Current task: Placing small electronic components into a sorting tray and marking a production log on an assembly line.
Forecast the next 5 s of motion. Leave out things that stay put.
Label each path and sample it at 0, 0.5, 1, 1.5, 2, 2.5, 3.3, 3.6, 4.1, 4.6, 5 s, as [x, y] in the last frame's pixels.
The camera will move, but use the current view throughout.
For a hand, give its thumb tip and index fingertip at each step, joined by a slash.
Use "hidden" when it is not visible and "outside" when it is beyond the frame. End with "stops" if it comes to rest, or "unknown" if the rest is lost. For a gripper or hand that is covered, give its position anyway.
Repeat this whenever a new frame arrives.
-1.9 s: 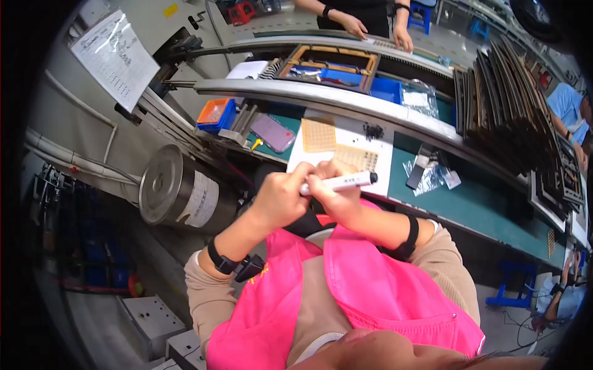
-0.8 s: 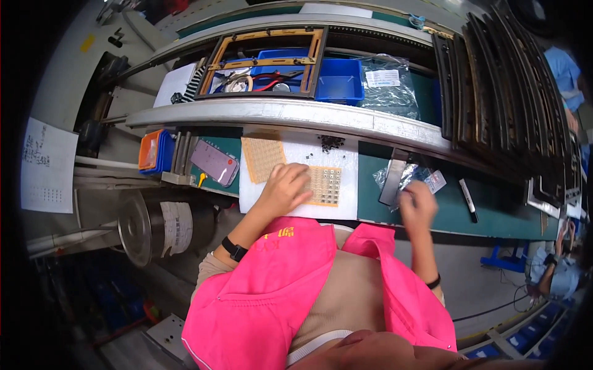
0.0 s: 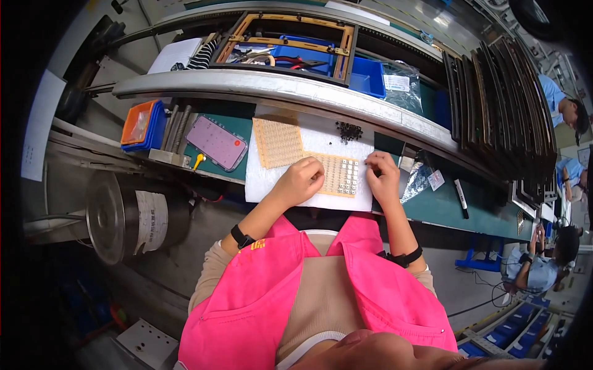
left hand: [322, 179]/[321, 175] [324, 178]/[326, 172] [326, 178]/[327, 174] [327, 180]/[327, 176] [326, 180]/[327, 176] [337, 180]/[336, 175] [329, 153]/[331, 148] stops
right hand: [369, 167]/[368, 162] [367, 169]/[367, 167] [351, 176]/[351, 172] [349, 175]/[350, 172] [348, 180]/[347, 174] [342, 183]/[343, 178] [349, 178]/[349, 175] [348, 180]/[349, 177] [348, 180]/[349, 178] [347, 181]/[347, 178] [349, 189]/[345, 178]

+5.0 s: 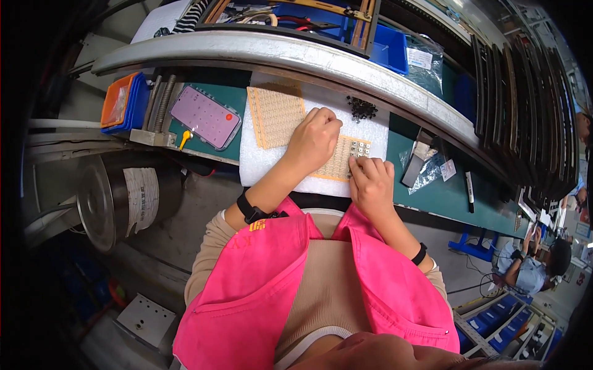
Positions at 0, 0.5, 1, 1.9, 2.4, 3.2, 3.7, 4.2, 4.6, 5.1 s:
small black and silver component: hidden [353, 155] [366, 162] [351, 165] [353, 165] hidden hidden hidden hidden hidden
small black and silver component: hidden hidden [349, 105] [344, 134] [344, 134] [343, 134] [345, 131] [351, 135] hidden hidden
left hand: [336, 132]/[338, 127] [346, 155]/[352, 155] [351, 122]/[347, 116] [339, 136]/[339, 131] unknown
right hand: [355, 173]/[352, 162] [353, 162]/[356, 153] [371, 162]/[371, 158] [355, 170]/[354, 165] [356, 167]/[358, 165] [357, 181]/[351, 168] [352, 142]/[353, 132] [351, 139]/[353, 134] [350, 138]/[351, 136] [347, 141]/[349, 139]

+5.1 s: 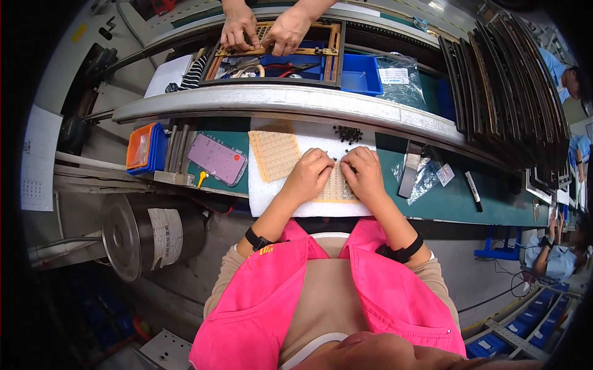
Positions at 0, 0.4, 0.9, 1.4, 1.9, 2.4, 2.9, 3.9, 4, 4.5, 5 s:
left hand: [330, 169]/[330, 165] [330, 168]/[330, 164] [331, 167]/[330, 164] [332, 171]/[332, 167] [327, 162]/[328, 154] [331, 158]/[332, 155] [330, 159]/[332, 155] [334, 150]/[330, 149] [332, 152]/[328, 149] stops
right hand: [343, 165]/[344, 163] [342, 168]/[342, 165] [348, 165]/[348, 161] [346, 165]/[345, 161] [346, 166]/[346, 164] [346, 167]/[347, 165] [346, 167]/[347, 166] [338, 148]/[338, 142] [339, 150]/[341, 147] [342, 147]/[342, 146] [345, 149]/[343, 145]

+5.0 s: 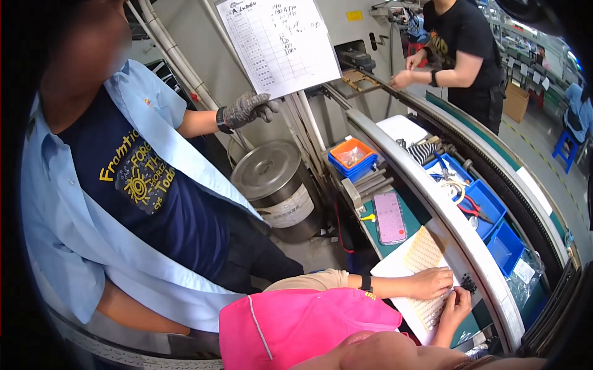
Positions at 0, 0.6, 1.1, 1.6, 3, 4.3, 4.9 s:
left hand: [445, 290]/[445, 286] [443, 293]/[444, 288] [444, 293]/[446, 289] [443, 293]/[448, 289] [381, 225]/[374, 208] [381, 240]/[377, 217] [389, 230]/[388, 213]

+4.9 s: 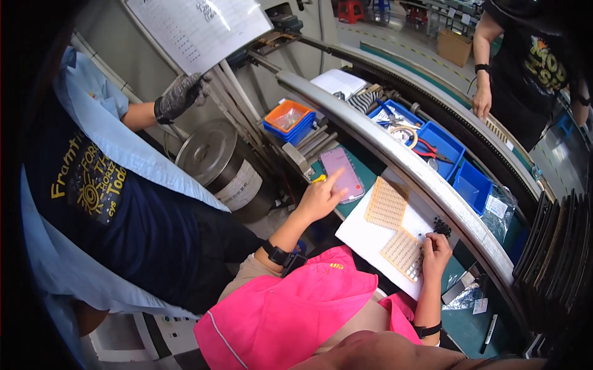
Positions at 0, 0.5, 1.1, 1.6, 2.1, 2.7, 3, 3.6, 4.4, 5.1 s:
laminated production log sheet: [197, 18] [197, 18] [197, 18] [197, 18] [197, 14] [221, 1] [210, 5] [212, 3] [226, 24] [210, 21]
left hand: [342, 187]/[338, 169] [359, 221]/[362, 215] [365, 218]/[367, 212] [300, 170]/[291, 155] [165, 48]/[147, 56] [210, 35]/[211, 28] [201, 39]/[200, 30] [200, 36]/[200, 28] [188, 42]/[190, 46] [178, 43]/[181, 47]
right hand: [430, 240]/[430, 237] [425, 239]/[429, 235] [465, 299]/[470, 296] [447, 240]/[449, 232] [346, 136]/[335, 120] [254, 29]/[255, 15] [239, 28]/[246, 18] [223, 46]/[227, 33] [528, 285]/[526, 281] [487, 335]/[491, 332]

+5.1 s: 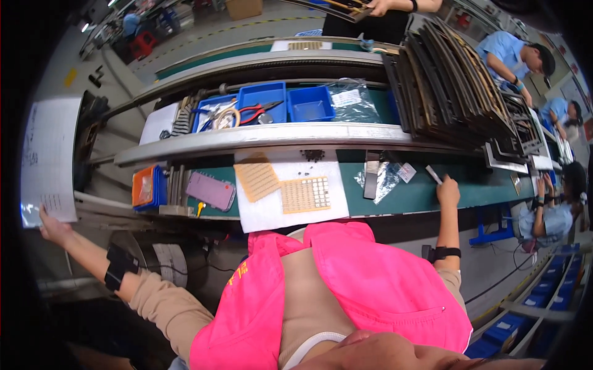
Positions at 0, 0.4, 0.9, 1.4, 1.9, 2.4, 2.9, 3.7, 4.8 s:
white marker pen with black cap: [436, 178] [410, 196] [381, 177] [386, 172] [336, 105] [42, 135] [46, 127] [48, 121] [52, 114]
laminated production log sheet: [48, 161] [47, 154] [53, 182] [63, 183] [81, 153] [45, 149] stops
left hand: [42, 202]/[46, 203] [42, 194]/[44, 196] [43, 196]/[42, 195] [44, 194]/[46, 194] [46, 196]/[46, 192] [50, 194]/[48, 183] [49, 191]/[47, 180] stops
right hand: [443, 185]/[444, 181] [406, 185]/[403, 181] [374, 179]/[373, 171] [384, 173]/[381, 154] [328, 110]/[321, 92] [42, 133]/[49, 130] [46, 128]/[54, 122] [46, 118]/[56, 114] [51, 107]/[60, 107]

